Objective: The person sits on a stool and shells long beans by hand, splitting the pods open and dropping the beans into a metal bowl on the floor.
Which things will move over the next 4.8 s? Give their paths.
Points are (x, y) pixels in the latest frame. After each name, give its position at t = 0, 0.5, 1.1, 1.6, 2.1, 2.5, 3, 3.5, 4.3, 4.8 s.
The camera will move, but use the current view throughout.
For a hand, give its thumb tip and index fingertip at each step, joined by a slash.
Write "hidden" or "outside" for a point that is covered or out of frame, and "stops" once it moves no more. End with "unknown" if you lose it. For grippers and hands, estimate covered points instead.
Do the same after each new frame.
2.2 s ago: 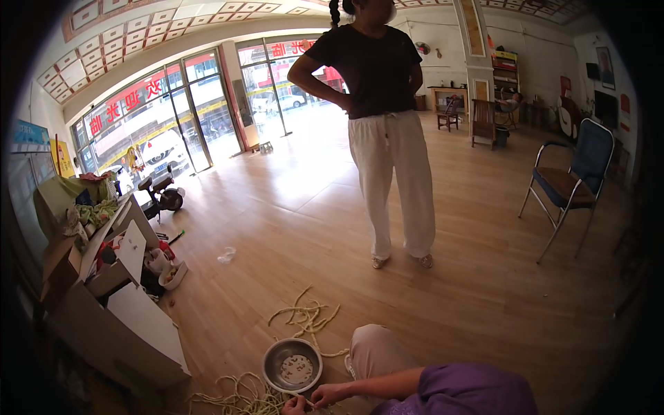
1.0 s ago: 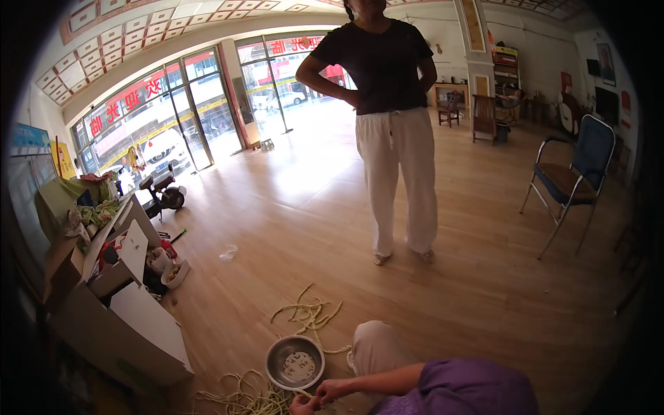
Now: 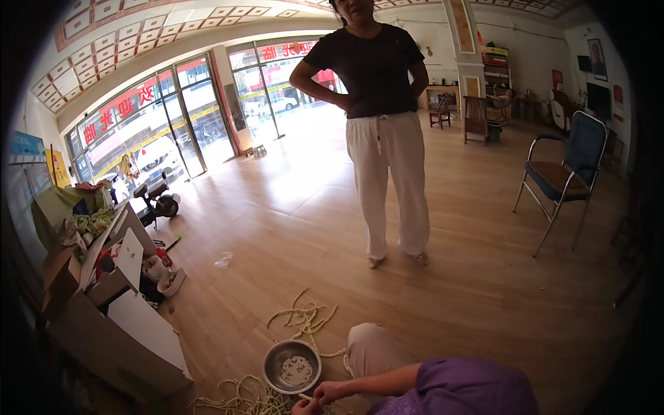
right hand: (321, 403)/(319, 403) (314, 399)/(317, 401) (314, 400)/(315, 401) (314, 400)/(316, 400) (315, 404)/(315, 402) (314, 404)/(314, 401) (313, 403)/(317, 401) (312, 400)/(313, 401) (304, 362)/(301, 363) (341, 394)/(339, 393)

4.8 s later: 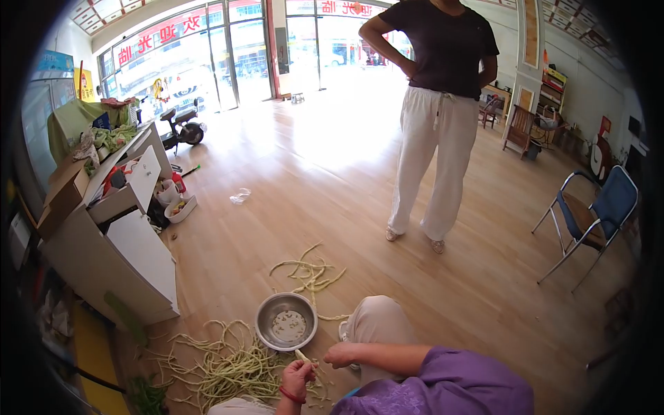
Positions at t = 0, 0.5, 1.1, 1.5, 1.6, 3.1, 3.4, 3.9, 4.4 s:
pale green long bean pod: (304, 359) (308, 360) (310, 360) (309, 362) (309, 362) (312, 363) (312, 363) (319, 363) (333, 369)
left hand: (308, 363)/(309, 365) (311, 363)/(314, 362) (311, 366)/(311, 360) (311, 367)/(312, 361) (311, 367)/(312, 362) (315, 368)/(316, 365) (315, 368)/(317, 365) (323, 370)/(324, 369) (330, 378)/(334, 376)
right hand: (337, 365)/(335, 363) (338, 367)/(336, 364) (337, 367)/(333, 365) (337, 367)/(333, 364) (337, 367)/(333, 364) (338, 368)/(334, 365) (338, 368)/(334, 365) (337, 341)/(325, 334) unknown

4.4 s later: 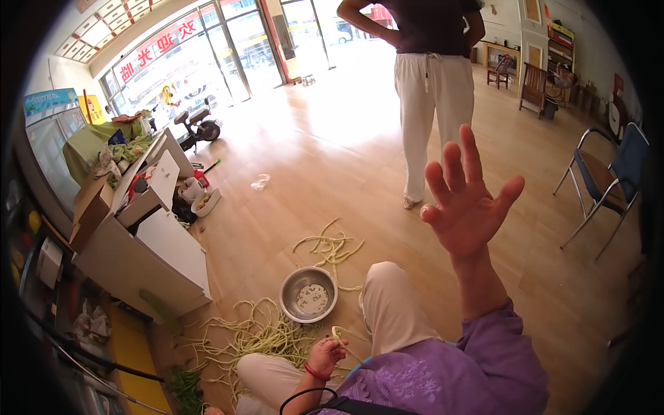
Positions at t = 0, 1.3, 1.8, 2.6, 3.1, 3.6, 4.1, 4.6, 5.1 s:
pale green long bean pod: (337, 333) (329, 342) (328, 343) (297, 328) (307, 323) (306, 323) (305, 311) (306, 313) (305, 316)
left hand: (335, 342)/(338, 340) (329, 347)/(331, 346) (329, 348)/(330, 345) (304, 335)/(304, 334) (308, 327)/(312, 328) (307, 328)/(310, 329) (308, 320)/(312, 321) stops

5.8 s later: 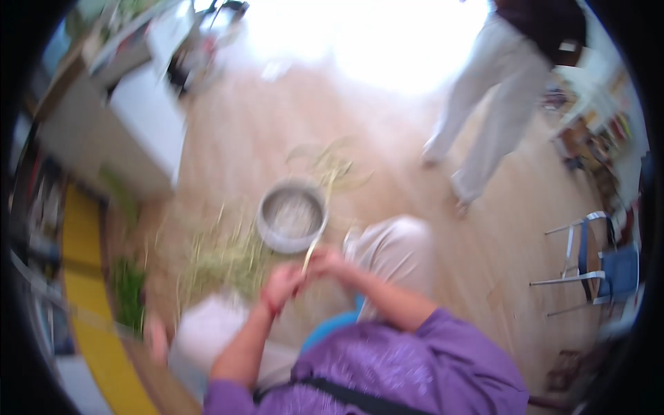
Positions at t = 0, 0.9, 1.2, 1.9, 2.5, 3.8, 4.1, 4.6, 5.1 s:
pale green long bean pod: (308, 259) (323, 271) (322, 272) (319, 275) (301, 266) (299, 263) (303, 263) (301, 262) (317, 252)
left hand: (306, 274)/(306, 276) (314, 282)/(313, 287) (311, 278)/(313, 286) (311, 283)/(317, 286) (308, 274)/(310, 273) stops
right hand: (309, 270)/(306, 265) (311, 283)/(308, 280) (310, 284)/(310, 282) (312, 278)/(310, 277) (313, 264)/(310, 256) (310, 270)/(306, 264) (313, 267)/(309, 261) (310, 271)/(307, 267) (310, 274)/(309, 273)

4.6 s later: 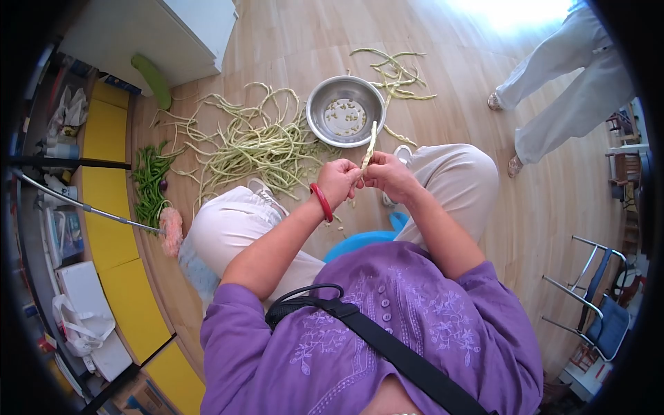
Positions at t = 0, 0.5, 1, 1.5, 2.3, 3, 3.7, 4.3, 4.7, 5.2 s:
pale green long bean pod: (368, 154) (360, 148) (354, 145) (347, 149) (350, 154) (422, 93) (410, 103) (424, 98) stops
pale green long bean pod: hidden hidden hidden hidden hidden hidden hidden hidden (267, 155) (231, 142)
left hand: (360, 170)/(361, 174) (363, 173)/(362, 179) (364, 177)/(364, 184) (362, 170)/(361, 180) (353, 173)/(359, 169) (339, 141)/(344, 145) (317, 86)/(323, 89) (195, 118)/(202, 115) (186, 124)/(194, 119) (199, 134)/(203, 131)
right hand: (365, 171)/(362, 165) (363, 175)/(361, 172) (360, 178)/(359, 172) (363, 175)/(363, 174) (371, 166)/(367, 160) (451, 85)/(455, 74) (425, 94)/(424, 88) (297, 155)/(291, 154) (273, 154)/(267, 154) (229, 114)/(233, 107)

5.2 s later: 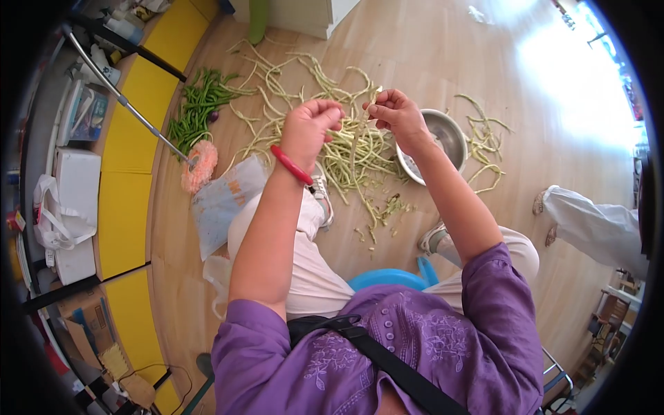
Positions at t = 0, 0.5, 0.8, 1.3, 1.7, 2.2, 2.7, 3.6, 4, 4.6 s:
pale green long bean pod: (357, 135) (435, 199) (473, 204) (492, 172) (484, 179) (491, 185) (508, 180) (494, 170) (485, 184) (489, 213)
left hand: (339, 110)/(343, 109) (454, 180)/(451, 184) (486, 187)/(483, 188) (490, 173)/(489, 174) (493, 174)/(491, 176) (489, 190)/(486, 193) (488, 184)/(485, 188) (489, 173)/(488, 176) (487, 178)/(485, 178) (496, 210)/(490, 212)
right hand: (372, 107)/(378, 102) (463, 163)/(455, 159) (496, 180)/(493, 184) (509, 159)/(504, 164) (501, 169)/(497, 172) (511, 165)/(506, 161) (519, 163)/(510, 160) (513, 161)/(506, 159) (501, 174)/(494, 172) (506, 203)/(499, 203)

